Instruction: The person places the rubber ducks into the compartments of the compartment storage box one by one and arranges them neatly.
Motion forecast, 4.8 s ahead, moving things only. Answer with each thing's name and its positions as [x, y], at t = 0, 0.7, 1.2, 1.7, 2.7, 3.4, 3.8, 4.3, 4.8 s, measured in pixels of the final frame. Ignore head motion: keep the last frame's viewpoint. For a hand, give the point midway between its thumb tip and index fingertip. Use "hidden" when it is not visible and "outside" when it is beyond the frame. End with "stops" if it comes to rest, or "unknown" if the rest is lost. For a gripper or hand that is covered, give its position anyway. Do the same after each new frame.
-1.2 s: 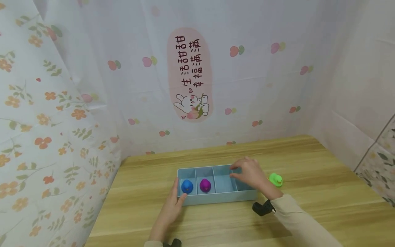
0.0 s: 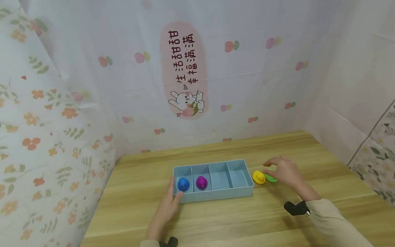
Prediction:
green rubber duck: [270, 176] [271, 175] [272, 175] [272, 174] [269, 167] [260, 165] [255, 165] [248, 165] [240, 165]
right hand: [266, 170] [274, 175] [274, 176] [275, 175] [272, 168] [263, 166] [258, 166] [250, 167] [243, 167]

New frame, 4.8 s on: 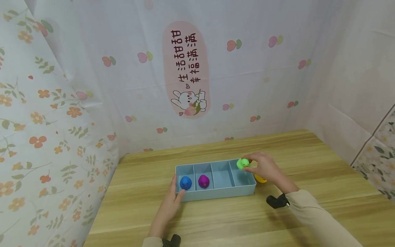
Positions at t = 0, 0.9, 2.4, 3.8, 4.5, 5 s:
green rubber duck: [243, 164] [228, 166] [222, 179] stops
right hand: [245, 166] [230, 169] [223, 180] [224, 182] [222, 177] [229, 174]

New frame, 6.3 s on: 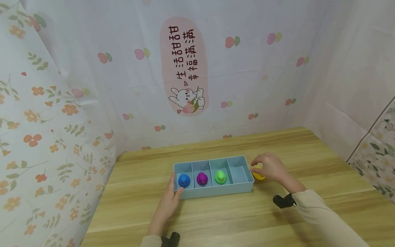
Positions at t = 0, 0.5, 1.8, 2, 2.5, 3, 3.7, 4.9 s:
yellow rubber duck: [259, 174] [259, 173] [260, 172] [260, 171] [257, 165] [251, 163] [240, 166] [237, 172]
right hand: [254, 169] [260, 173] [261, 173] [262, 172] [260, 167] [253, 165] [242, 167] [239, 174]

